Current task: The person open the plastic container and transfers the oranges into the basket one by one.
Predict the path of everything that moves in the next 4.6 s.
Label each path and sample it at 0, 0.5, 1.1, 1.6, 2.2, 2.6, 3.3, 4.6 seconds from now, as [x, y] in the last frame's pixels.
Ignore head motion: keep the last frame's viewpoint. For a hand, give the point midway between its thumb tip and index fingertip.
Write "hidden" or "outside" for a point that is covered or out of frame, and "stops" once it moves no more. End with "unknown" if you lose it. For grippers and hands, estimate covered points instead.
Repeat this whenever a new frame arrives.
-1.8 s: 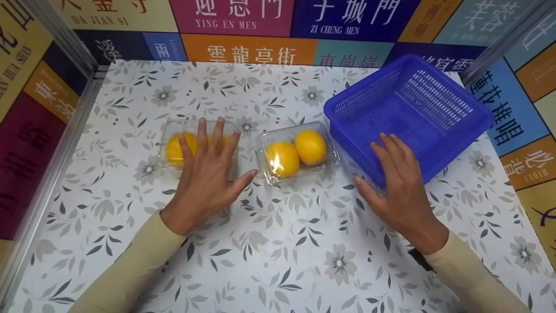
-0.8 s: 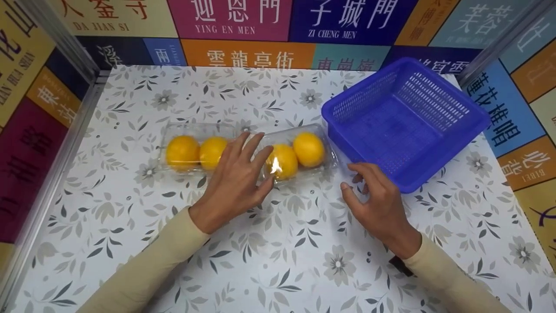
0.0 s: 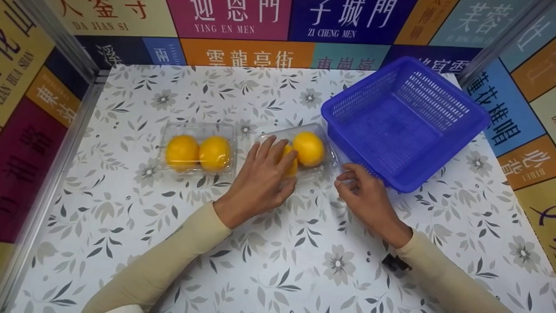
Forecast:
left hand: [299, 161] [310, 165] [324, 163] [331, 160] [334, 158] [337, 159] [338, 161] [342, 169]

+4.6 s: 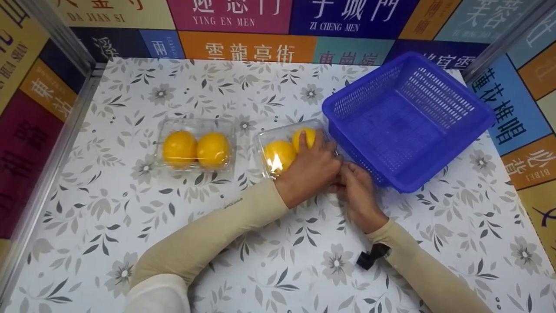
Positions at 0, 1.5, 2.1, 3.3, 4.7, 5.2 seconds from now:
left hand: [343, 167] [343, 156] [346, 155] [349, 156] [311, 155] [295, 156]

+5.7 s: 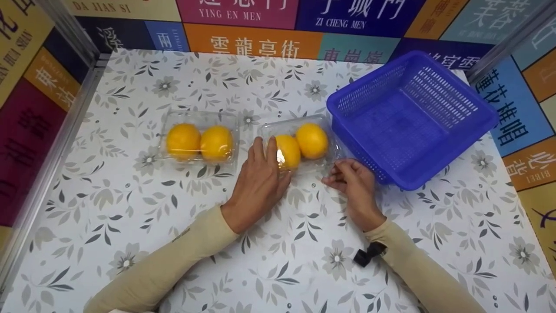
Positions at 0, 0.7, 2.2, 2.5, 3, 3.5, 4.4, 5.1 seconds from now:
right hand: [339, 160] [339, 160] [305, 169] [299, 169] [295, 172] [290, 173] stops

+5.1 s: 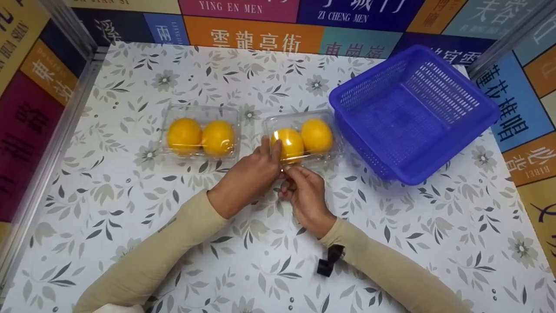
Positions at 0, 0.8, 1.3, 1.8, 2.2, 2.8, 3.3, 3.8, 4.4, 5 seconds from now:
left hand: [282, 148] [286, 132] [282, 117] [275, 112] [268, 101] [266, 99] [272, 103] [273, 107] [271, 108] [273, 120]
right hand: [290, 166] [289, 167] [287, 168] [282, 169] [280, 169] [278, 168] [278, 168] [277, 169] [279, 169] [284, 174]

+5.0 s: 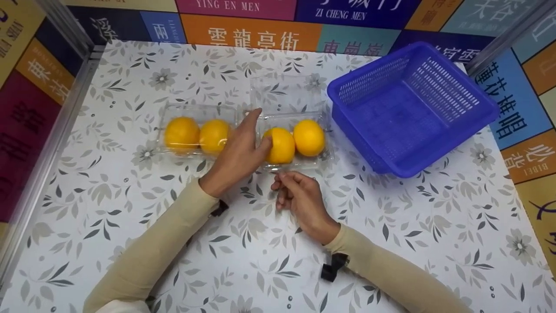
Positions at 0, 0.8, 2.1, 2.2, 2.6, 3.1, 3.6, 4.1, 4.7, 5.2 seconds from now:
orange: [309, 138] [309, 138] [309, 138] [309, 138] [309, 137] [308, 136] [308, 132] [347, 128] [406, 124] [402, 135]
left hand: [270, 118] [268, 134] stops
right hand: [282, 173] [295, 180] [316, 139] [316, 138] [311, 134] [311, 133] [313, 130] [351, 128] [410, 123] [406, 135]

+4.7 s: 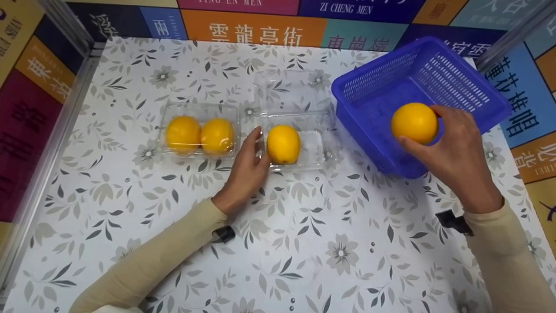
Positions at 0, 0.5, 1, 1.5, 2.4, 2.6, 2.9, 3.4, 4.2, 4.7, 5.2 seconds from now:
orange: [414, 124] [409, 135] [405, 141] [398, 143] [394, 147] [394, 147] [398, 149] stops
right hand: [418, 122] [413, 134] [406, 142] [400, 145] [399, 150] [398, 151] [399, 134] [394, 122] [340, 139] [305, 150] [294, 139]

